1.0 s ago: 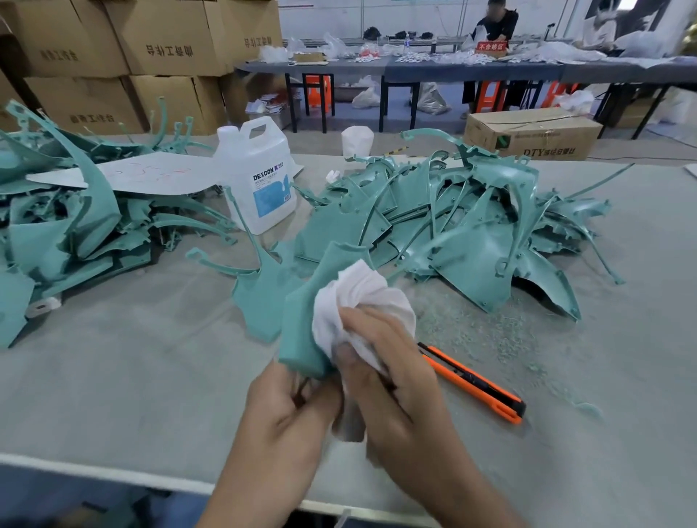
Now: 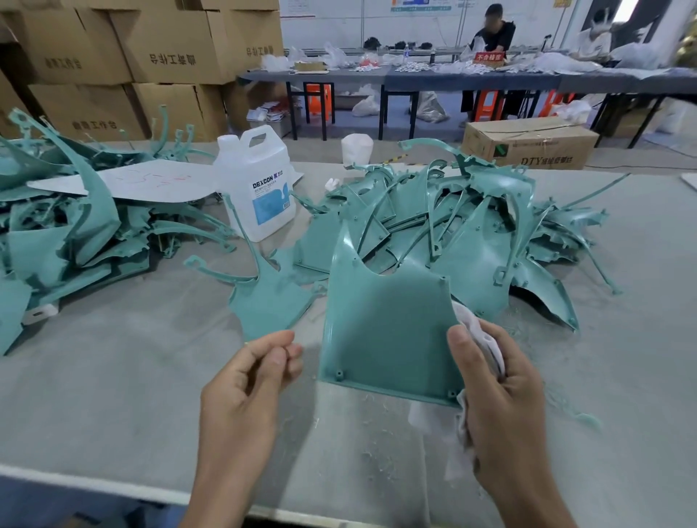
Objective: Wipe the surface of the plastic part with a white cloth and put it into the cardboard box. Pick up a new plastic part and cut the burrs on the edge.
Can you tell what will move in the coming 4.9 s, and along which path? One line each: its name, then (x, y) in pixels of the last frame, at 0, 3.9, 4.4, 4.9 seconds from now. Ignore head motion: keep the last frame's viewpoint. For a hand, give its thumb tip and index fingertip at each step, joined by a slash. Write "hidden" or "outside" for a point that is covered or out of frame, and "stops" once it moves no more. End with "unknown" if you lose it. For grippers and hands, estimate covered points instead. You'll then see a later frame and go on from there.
teal plastic part: (390, 329) outside hidden hidden
teal plastic part: (270, 300) (270, 300) (270, 300) (236, 264)

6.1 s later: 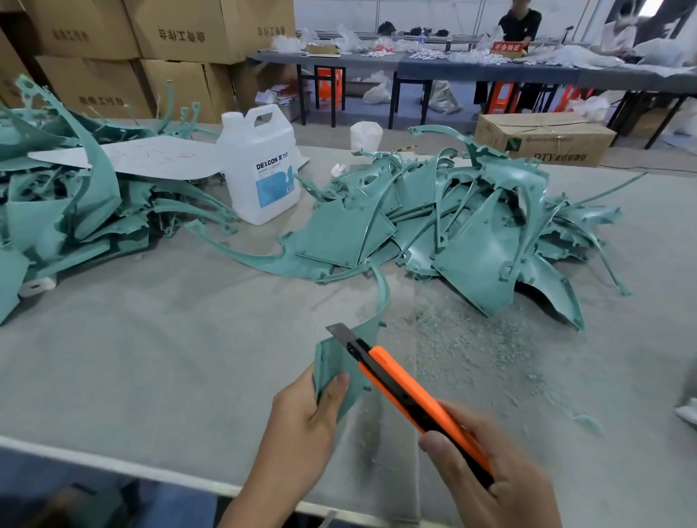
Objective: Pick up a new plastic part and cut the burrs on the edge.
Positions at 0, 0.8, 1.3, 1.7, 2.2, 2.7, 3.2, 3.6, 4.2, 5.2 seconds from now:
teal plastic part: (343, 361) (337, 354) (300, 375) (309, 339) (312, 349) (281, 363) (373, 379) (375, 418) (354, 390) (352, 385)
orange utility knife: (414, 401) (455, 355) (504, 300) (437, 344) (421, 354) (497, 285) (466, 315) (449, 320) (424, 374) (447, 350)
left hand: (342, 369)/(351, 377) (335, 376)/(346, 354) (281, 407)/(291, 358) (309, 350)/(316, 345) (313, 377)/(327, 359) (272, 409)/(278, 349) (371, 384)/(322, 325) (414, 454)/(416, 379) (391, 417)/(347, 366) (380, 410)/(348, 357)
right hand: (426, 463)/(427, 407) (469, 398)/(470, 362) (513, 324)/(507, 313) (459, 402)/(445, 355) (449, 391)/(422, 361) (506, 300)/(493, 316) (419, 355)/(431, 338) (413, 358)/(420, 346) (427, 395)/(421, 374) (447, 363)/(439, 339)

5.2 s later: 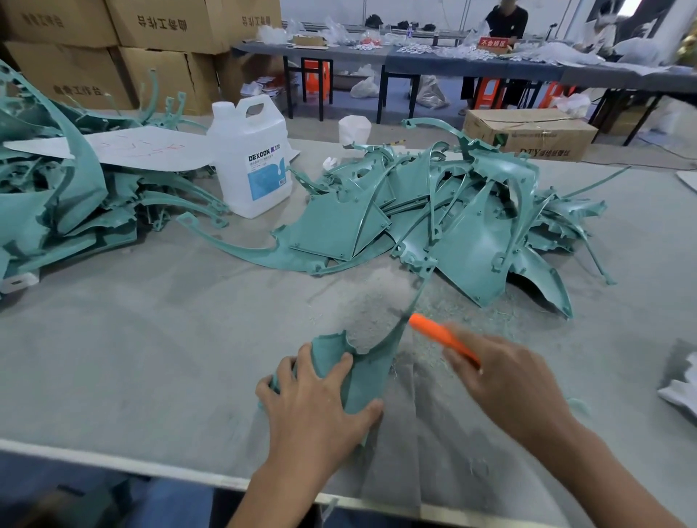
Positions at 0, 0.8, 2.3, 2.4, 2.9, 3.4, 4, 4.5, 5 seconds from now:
teal plastic part: (351, 376) (368, 397) (394, 392) (399, 391) (399, 393) (401, 389) (352, 327) (323, 336) (317, 346)
orange utility knife: (444, 339) (409, 387) (434, 376) (445, 371) (429, 368) (442, 377) (491, 366) (394, 363) (424, 344)
left hand: (380, 398)/(346, 348) (379, 407)/(350, 356) (384, 398)/(364, 359) (384, 398)/(364, 361) (384, 399)/(365, 359) (373, 385)/(348, 401) (345, 344)/(345, 347) (322, 349)/(332, 306) (320, 363)/(327, 320)
right hand: (445, 351)/(436, 328) (405, 410)/(400, 363) (431, 396)/(436, 355) (443, 393)/(449, 351) (431, 394)/(427, 350) (445, 400)/(438, 360) (493, 399)/(497, 354) (408, 400)/(396, 360) (425, 374)/(414, 347)

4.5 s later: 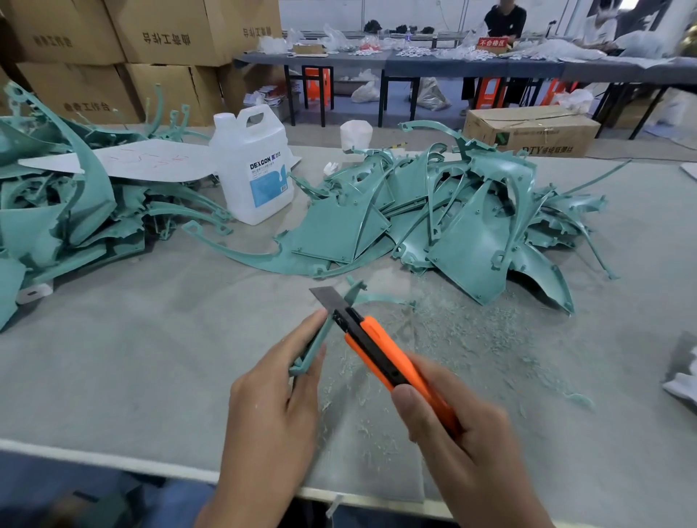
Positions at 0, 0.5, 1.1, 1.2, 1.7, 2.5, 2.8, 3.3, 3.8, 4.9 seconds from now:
teal plastic part: (321, 335) (315, 344) (364, 356) (365, 355) (309, 302) (358, 327) (376, 348) (330, 341) (340, 342) (335, 346)
orange utility knife: (389, 359) (419, 341) (432, 292) (449, 280) (418, 377) (432, 313) (470, 316) (425, 394) (417, 378) (435, 347)
left hand: (321, 348)/(329, 306) (319, 361)/(324, 319) (358, 369)/(350, 334) (380, 385)/(363, 338) (270, 338)/(298, 272) (305, 370)/(330, 301) (344, 365)/(345, 324) (326, 334)/(319, 325) (332, 333)/(319, 324) (326, 336)/(311, 332)
right hand: (403, 394)/(391, 356) (421, 370)/(410, 344) (417, 325)/(421, 318) (420, 323)/(429, 321) (439, 414)/(423, 387) (393, 378)/(408, 351) (456, 359)/(433, 343) (434, 403)/(422, 407) (429, 385)/(411, 375) (436, 360)/(421, 349)

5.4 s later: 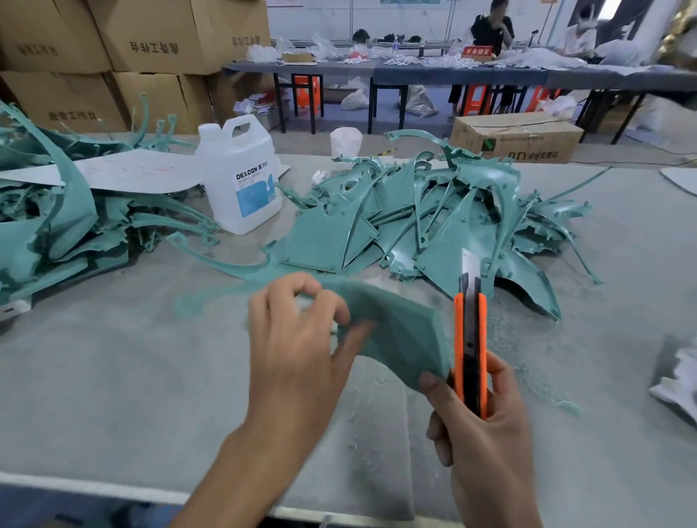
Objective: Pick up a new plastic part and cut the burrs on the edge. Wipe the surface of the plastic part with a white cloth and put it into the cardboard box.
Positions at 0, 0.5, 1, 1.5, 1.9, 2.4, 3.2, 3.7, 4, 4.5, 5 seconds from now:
teal plastic part: (390, 329) (371, 350) (325, 342) (319, 337) (266, 385) (296, 332) (281, 381) (266, 377) (295, 361) (333, 375) (339, 344)
white cloth: (677, 384) (677, 384) (677, 384) (677, 384) (677, 384) (677, 384) (677, 384) (679, 379) (634, 351) (465, 250) (366, 255)
orange utility knife: (470, 343) (412, 376) (452, 365) (404, 378) (483, 293) (413, 340) (498, 362) (536, 385) stops
left hand: (369, 322)/(343, 314) (369, 347)/(370, 324) (326, 353)/(336, 346) (311, 361)/(333, 329) (229, 407)/(252, 356) (292, 347)/(298, 350) (256, 406)/(280, 362) (237, 395)/(264, 364) (280, 384)/(299, 358) (308, 372)/(321, 328) (357, 360)/(372, 313)
right hand: (422, 378)/(455, 355) (379, 414)/(393, 384) (457, 372)/(448, 371) (437, 394)/(417, 385) (499, 297)/(492, 322) (429, 370)/(412, 362) (497, 366)/(507, 382) outside unknown

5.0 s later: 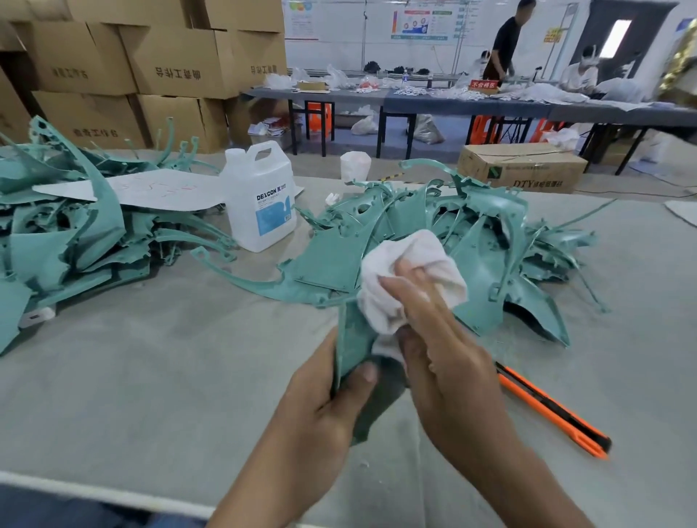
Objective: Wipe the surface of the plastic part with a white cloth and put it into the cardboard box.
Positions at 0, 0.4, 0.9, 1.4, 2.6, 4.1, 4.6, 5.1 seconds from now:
teal plastic part: (362, 359) (341, 322) (391, 320) (402, 375) (375, 371) hidden hidden outside
white cloth: (408, 278) (415, 321) hidden (443, 427) (394, 320) hidden hidden hidden
left hand: (378, 375)/(393, 330) (335, 317)/(358, 296) (403, 354)/(418, 300) (377, 355)/(382, 374) (395, 367)/(397, 326) unknown
right hand: (395, 324)/(377, 280) (379, 359)/(379, 303) (420, 322)/(377, 309) (449, 346)/(435, 352) (398, 329)/(397, 316) unknown

